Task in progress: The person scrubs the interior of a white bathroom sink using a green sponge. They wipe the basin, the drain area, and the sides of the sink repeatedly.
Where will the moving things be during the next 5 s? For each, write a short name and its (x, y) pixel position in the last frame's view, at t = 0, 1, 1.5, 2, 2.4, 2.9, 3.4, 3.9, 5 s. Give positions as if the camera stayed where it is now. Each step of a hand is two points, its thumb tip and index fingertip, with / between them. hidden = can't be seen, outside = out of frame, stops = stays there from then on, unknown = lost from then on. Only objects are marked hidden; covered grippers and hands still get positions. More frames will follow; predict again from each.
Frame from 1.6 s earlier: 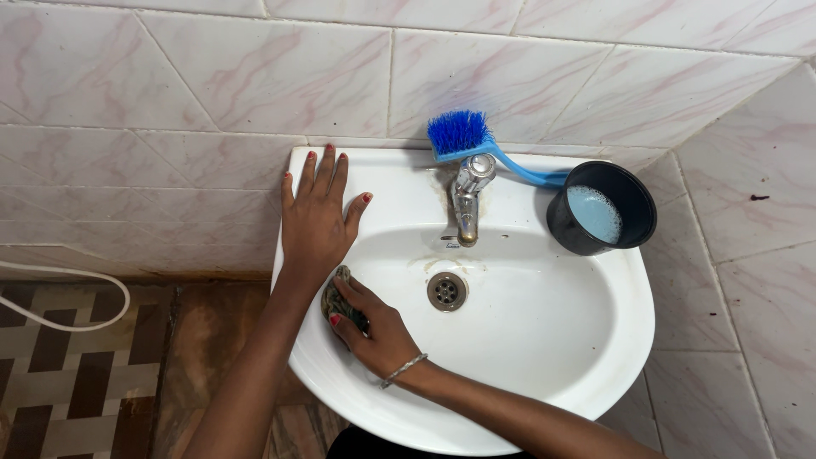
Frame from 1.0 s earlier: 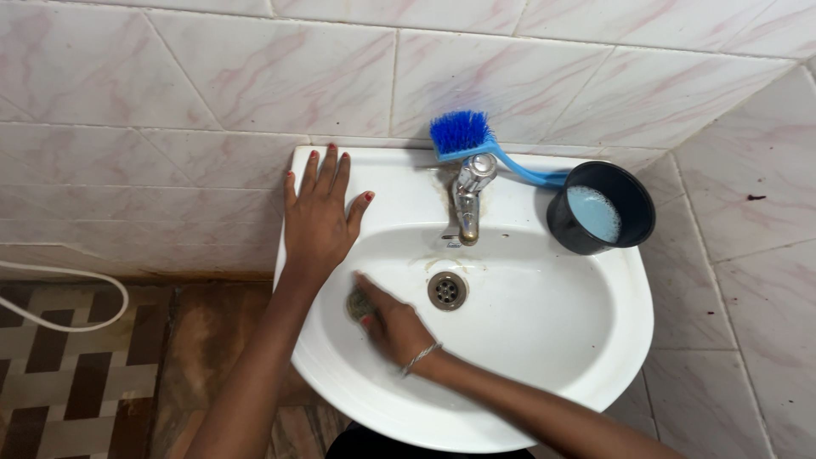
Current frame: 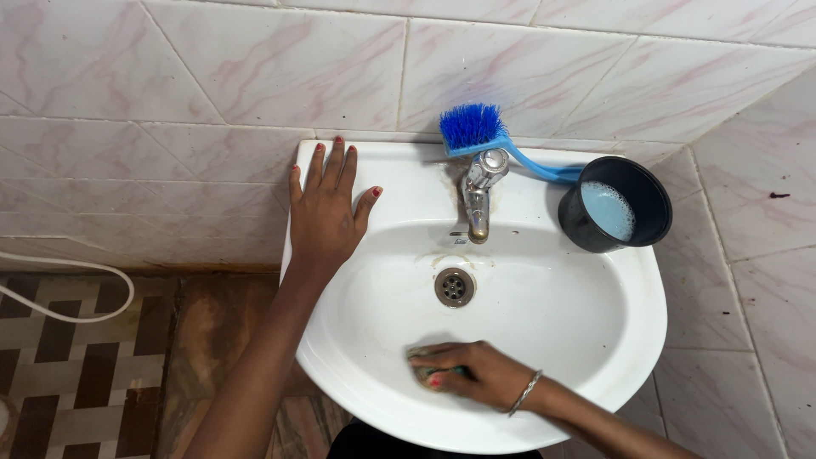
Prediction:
green scouring sponge: (431, 366) (438, 315) (384, 297) (369, 295) (458, 275) (528, 314) (534, 293) (453, 346) (443, 313)
right hand: (430, 383)/(410, 361) (434, 337)/(433, 330) (391, 312)/(376, 285) (372, 313)/(363, 284) (473, 292)/(451, 275) (518, 328)/(520, 322) (525, 310)/(521, 302) (460, 364)/(451, 353) (451, 336)/(433, 308)

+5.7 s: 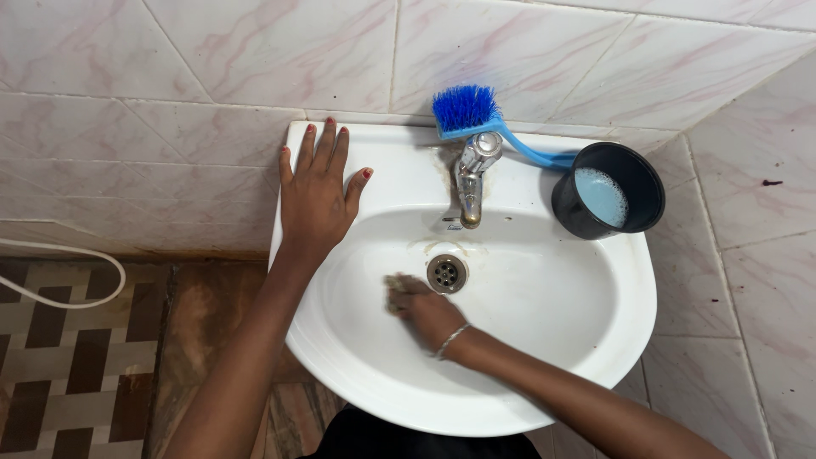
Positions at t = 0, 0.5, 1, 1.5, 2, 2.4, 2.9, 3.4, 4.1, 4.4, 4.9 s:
green scouring sponge: (400, 293) (337, 307) (417, 263) (373, 284) (337, 285) (420, 271) (371, 334) (340, 305) (337, 293) (456, 287) (363, 268)
right hand: (403, 311)/(387, 294) (355, 328)/(334, 303) (424, 277)/(411, 249) (390, 312)/(373, 292) (353, 313)/(336, 279) (422, 291)/(407, 264) (390, 352)/(367, 331) (357, 327)/(335, 303) (352, 316)/(337, 294) (461, 308)/(451, 298) (369, 262)/(353, 239)

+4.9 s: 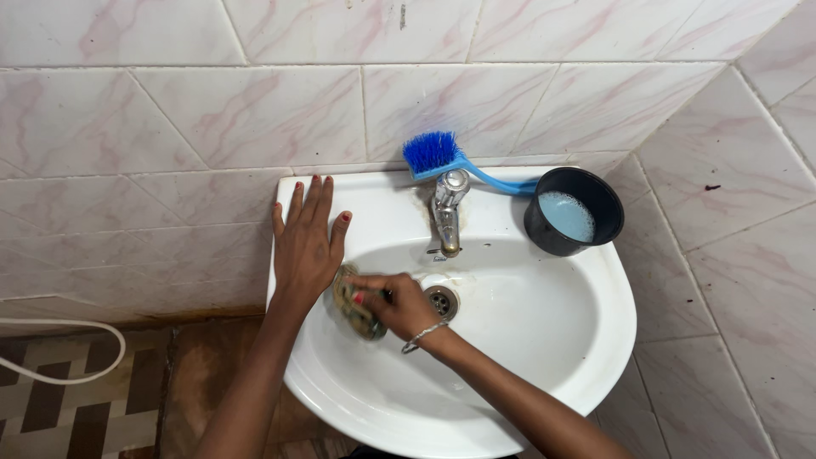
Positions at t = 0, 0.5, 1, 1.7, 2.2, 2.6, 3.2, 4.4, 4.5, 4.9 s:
green scouring sponge: (356, 303) (370, 200) (393, 196) (348, 192) (344, 196) (363, 208) (342, 209) (339, 232) (345, 228) (364, 229)
left hand: (347, 213)/(326, 181) (345, 213)/(326, 183) (339, 235)/(329, 203) (326, 222)/(308, 186) (331, 221)/(311, 188) (339, 224)/(310, 187) (337, 222)/(312, 186) (353, 251)/(333, 212) (362, 238)/(338, 203) (388, 255)/(373, 219)
right hand: (361, 297)/(344, 277) (342, 222)/(350, 200) (364, 214)/(376, 184) (336, 220)/(328, 187) (333, 227)/(327, 201) (351, 234)/(347, 204) (344, 217)/(339, 188) (473, 250)/(483, 216) (470, 250)/(485, 214) (468, 256)/(481, 213)

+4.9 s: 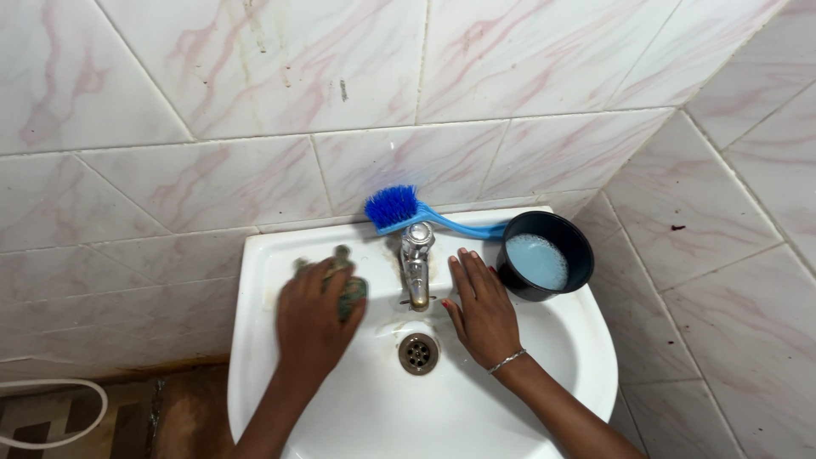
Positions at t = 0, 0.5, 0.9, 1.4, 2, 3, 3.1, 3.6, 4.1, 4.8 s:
green scouring sponge: (338, 280) (358, 260) (295, 281) (377, 257) (329, 252) (385, 265) (356, 271) (281, 252) (365, 245) (361, 243)
left hand: (362, 305)/(347, 270) (382, 288)/(374, 250) (303, 306)/(295, 274) (398, 290)/(392, 250) (364, 280)/(352, 247) (395, 302)/(398, 259) (362, 307)/(370, 267) (277, 264)/(270, 227) (391, 269)/(398, 227) (372, 271)/(385, 239)

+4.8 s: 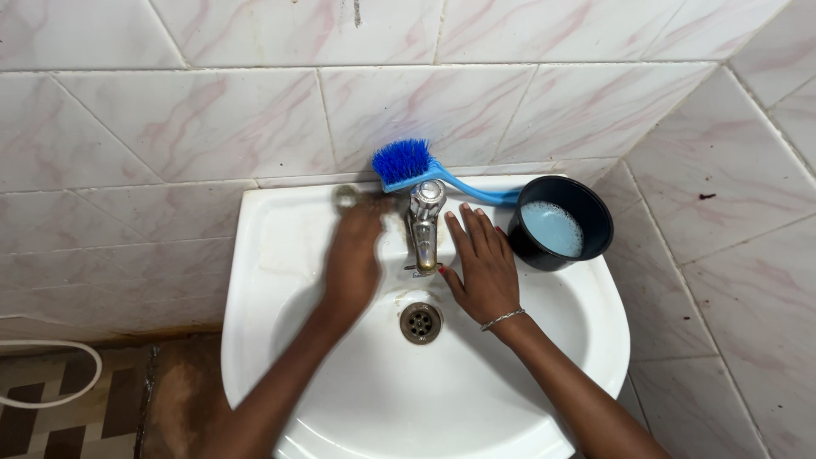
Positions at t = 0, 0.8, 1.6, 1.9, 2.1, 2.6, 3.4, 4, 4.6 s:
green scouring sponge: (360, 207) (392, 220) (395, 222) (372, 220) (320, 225) (304, 268) (390, 253) (391, 238) (307, 249)
left hand: (371, 237)/(385, 203) (403, 251)/(402, 214) (401, 247)/(403, 214) (381, 242)/(377, 217) (330, 240)/(320, 218) (317, 298)/(309, 271) (389, 277)/(398, 251) (405, 249)/(405, 217) (305, 254)/(306, 226)

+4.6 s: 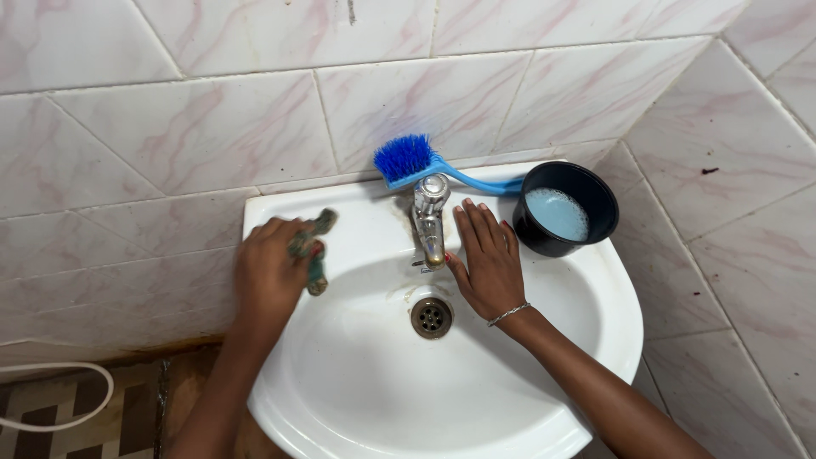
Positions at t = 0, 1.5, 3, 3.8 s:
green scouring sponge: (311, 249) (326, 276) (320, 237) (309, 251)
left hand: (309, 254)/(309, 226) (318, 289)/(325, 257) (302, 243)/(323, 211) (303, 263)/(294, 245)

